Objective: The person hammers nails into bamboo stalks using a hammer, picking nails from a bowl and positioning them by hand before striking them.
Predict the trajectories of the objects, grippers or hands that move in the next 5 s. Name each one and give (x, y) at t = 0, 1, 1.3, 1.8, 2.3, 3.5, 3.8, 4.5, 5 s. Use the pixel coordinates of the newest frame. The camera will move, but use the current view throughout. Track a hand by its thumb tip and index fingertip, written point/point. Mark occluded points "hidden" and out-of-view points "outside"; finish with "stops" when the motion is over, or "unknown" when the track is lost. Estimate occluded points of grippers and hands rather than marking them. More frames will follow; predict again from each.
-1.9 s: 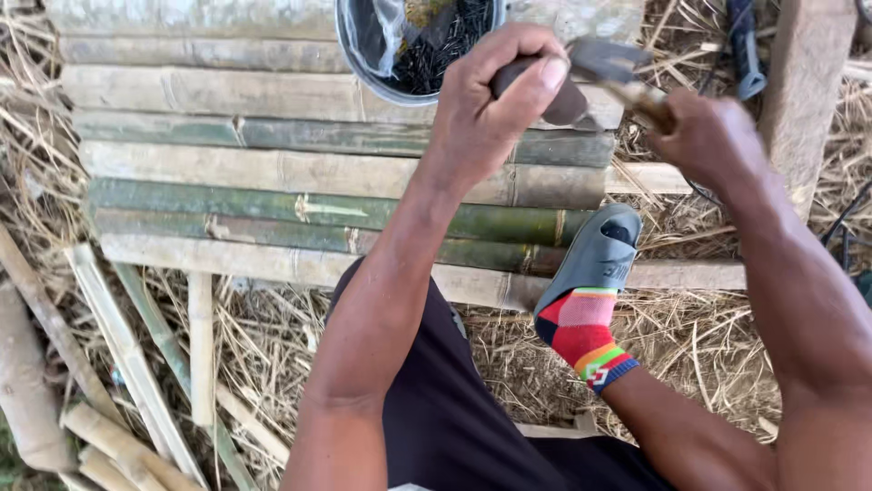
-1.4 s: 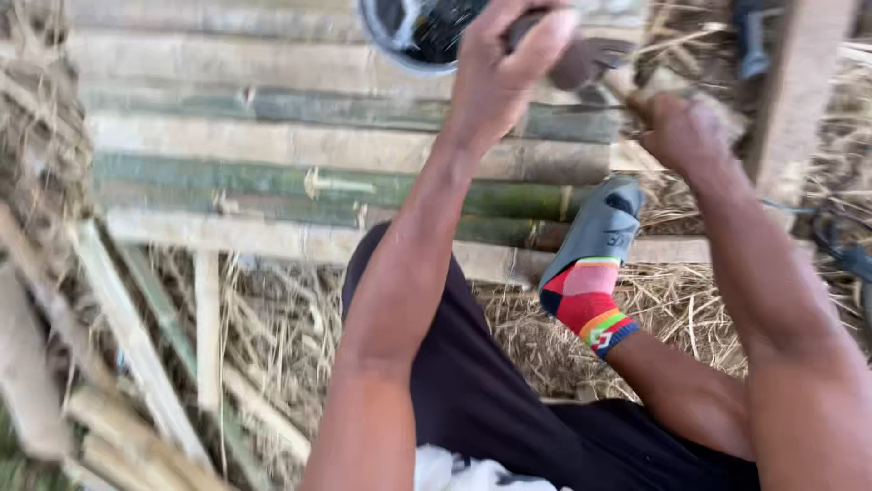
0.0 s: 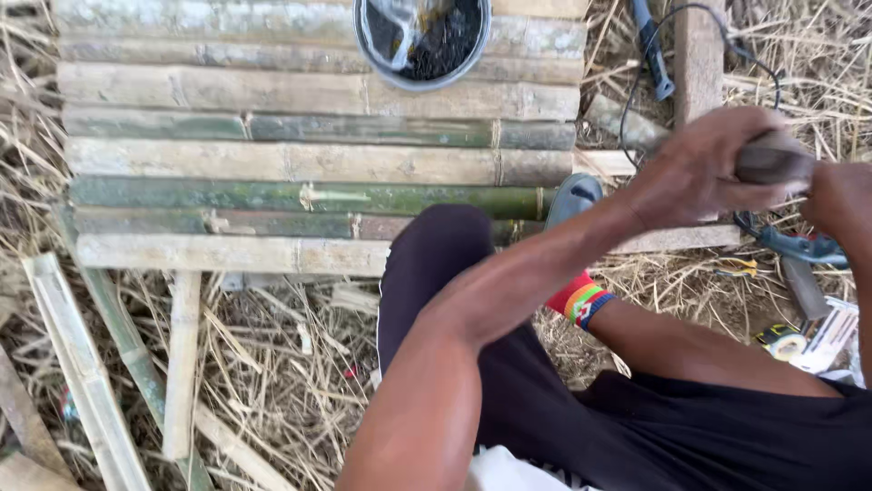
claw hammer with wooden handle: hidden (631, 117) (573, 169) (554, 203) (548, 212) (563, 200) (565, 194) (570, 143) (557, 143)
machete with dark wooden handle: (777, 164) (319, 216) (336, 219) stops
left hand: (779, 183)/(778, 135) (413, 172)/(406, 161) (433, 101)/(425, 99) (400, 114)/(386, 66) (412, 106)/(411, 98) (502, 124)/(507, 117) (502, 129)/(502, 126) (508, 124)/(508, 121) (496, 133)/(495, 128)
right hand: (828, 188)/(832, 189) (677, 140)/(692, 129) (594, 183)/(606, 179) (574, 219)/(585, 208) (567, 227)/(578, 216) (578, 227)/(589, 225) (575, 223)/(591, 229) (578, 169)/(591, 172) (564, 168)/(579, 174)

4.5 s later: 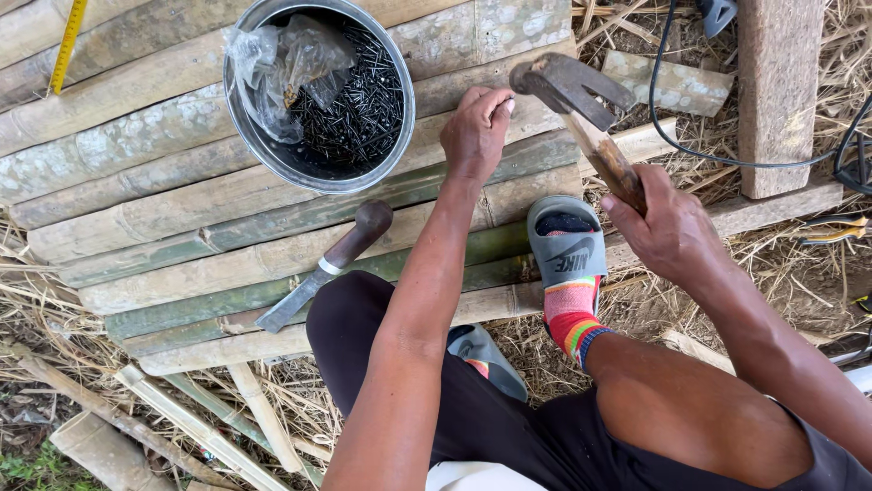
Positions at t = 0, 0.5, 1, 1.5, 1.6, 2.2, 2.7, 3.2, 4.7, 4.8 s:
claw hammer with wooden handle: (599, 147) (580, 144) (652, 131) (768, 37) (725, 72) (577, 173) (578, 178) (585, 184) (573, 140) (573, 139)
small nail: hidden hidden hidden hidden hidden hidden (391, 112) (499, 98) (507, 108) (505, 109)
left hand: (511, 105)/(511, 97) (496, 119)/(495, 108) (467, 162)/(434, 117) (469, 160)/(441, 115) (472, 163)/(445, 115) (351, 125)/(344, 110) (407, 121)/(403, 116) (497, 101)/(493, 101) (504, 114)/(499, 109) (504, 122)/(499, 110)
right hand: (609, 201)/(631, 183) (589, 194)/(614, 185) (617, 195)/(641, 179) (686, 145)/(704, 130) (668, 164)/(682, 149) (585, 238)/(603, 215) (597, 239)/(613, 214) (602, 245)/(614, 215) (596, 205)/(612, 188) (599, 207)/(614, 191)

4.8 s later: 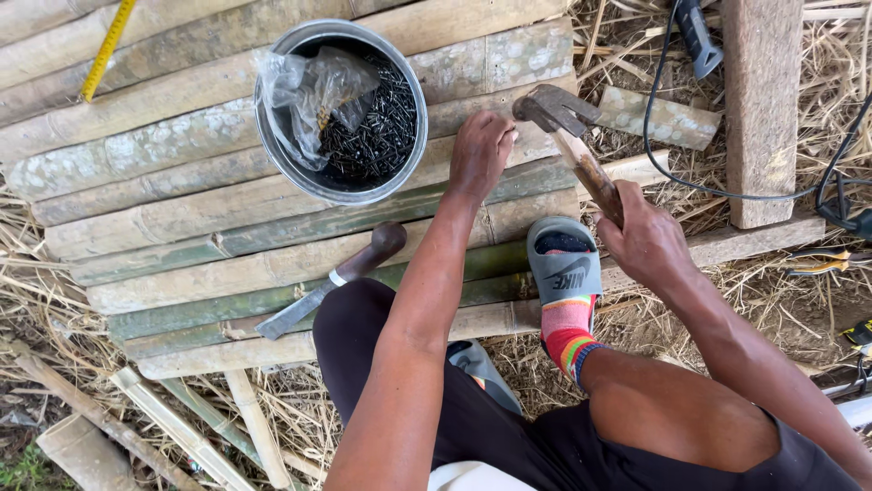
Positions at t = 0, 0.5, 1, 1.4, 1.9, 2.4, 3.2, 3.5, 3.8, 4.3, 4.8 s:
claw hammer with wooden handle: (580, 157) (575, 147) (561, 160) (712, 145) (809, 200) (724, 104) (627, 186) (620, 198) (616, 195) (613, 194) (617, 202)
left hand: (516, 139)/(511, 128) (478, 171)/(463, 144) (479, 168)/(461, 143) (483, 169)/(465, 144) (487, 167)/(468, 140) (490, 170)/(469, 140) (484, 169)/(465, 134) (490, 197)/(475, 166) (371, 136)/(367, 128) (363, 123)/(355, 100) (345, 121)/(345, 90)
right hand: (603, 220)/(618, 206) (592, 212)/(613, 195) (584, 216)/(602, 200) (641, 198)/(674, 173) (673, 195)/(691, 180) (657, 187)/(688, 175) (617, 241)/(632, 249) (621, 245)/(631, 254) (617, 241)/(631, 255) (612, 244)/(627, 257) (614, 236)/(623, 243)

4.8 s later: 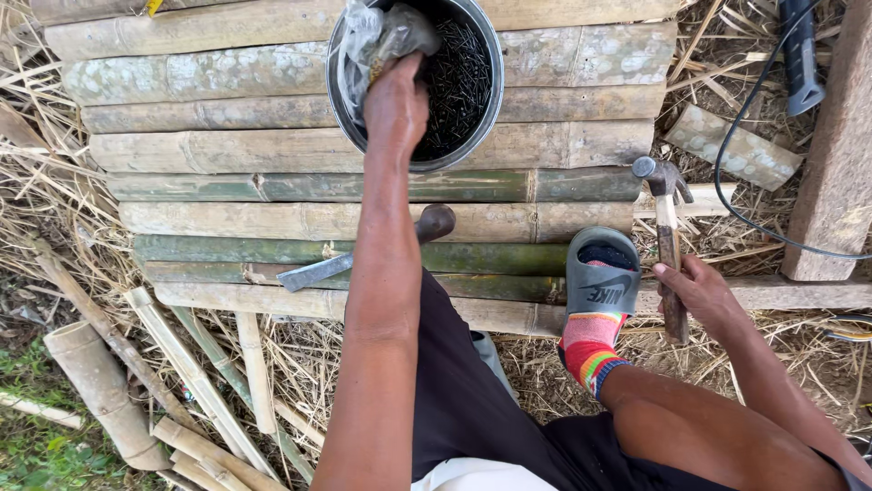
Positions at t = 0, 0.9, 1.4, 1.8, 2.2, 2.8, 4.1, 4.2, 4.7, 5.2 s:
claw hammer with wooden handle: (668, 232) (666, 233) (665, 234) (668, 236) (665, 237) (667, 238) (590, 213) (587, 211) (600, 219) (600, 219)
machete with dark wooden handle: (352, 259) (352, 259) (352, 259) (352, 259) (352, 259) (352, 259) (389, 238) (420, 230) (698, 317) (685, 282)
left hand: (413, 92)/(421, 59) (436, 110)/(433, 111) (575, 101)/(573, 99) (572, 97)/(567, 100) (576, 96)/(568, 96) (586, 106)/(578, 104) (458, 242)/(441, 203) (491, 244)/(474, 202) (834, 433)/outside (698, 423)/(720, 421)
right hand: (658, 267)/(663, 275) (653, 270)/(659, 280) (661, 269)/(653, 272) (659, 270)/(654, 273) (657, 273)/(654, 277) (654, 279)/(659, 289) (607, 268)/(622, 250) (603, 268)/(618, 252) (733, 274)/(648, 298) (715, 258)/(671, 259)

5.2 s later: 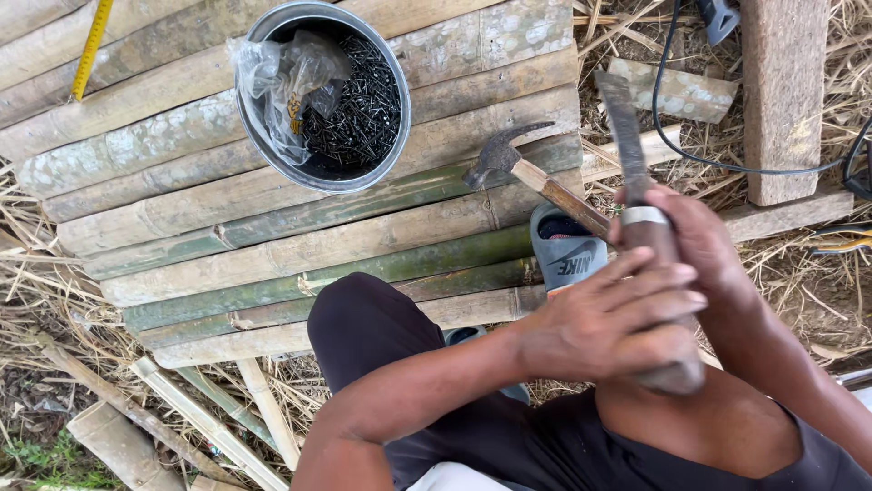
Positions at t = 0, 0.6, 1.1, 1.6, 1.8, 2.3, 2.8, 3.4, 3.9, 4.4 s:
claw hammer with wooden handle: (540, 181) (540, 181) (540, 181) (540, 181) (523, 164) (600, 183) (646, 81) (604, 70) (569, 9) (564, 9)
machete with dark wooden handle: (643, 215) (580, 214) (571, 213) (558, 174) (550, 146) (550, 90) (562, 94) (538, 135) (524, 126) (523, 128)
left hand: (664, 353)/(680, 347) (574, 327)/(572, 316) (580, 321)/(602, 306) (587, 300)/(569, 255) (597, 292)/(550, 216) (574, 160)/(531, 92) (565, 204)/(527, 133) (582, 283)/(544, 208) (586, 280)/(545, 202) (590, 282)/(550, 210)
right hand: (655, 185)/(617, 198) (591, 195)/(580, 197) (574, 188)/(573, 203) (585, 185)/(597, 160) (580, 212)/(598, 179) (618, 236)/(640, 237) (666, 142)/(696, 142) (643, 138)/(669, 130) (625, 56)/(658, 73) (619, 41)/(659, 56)

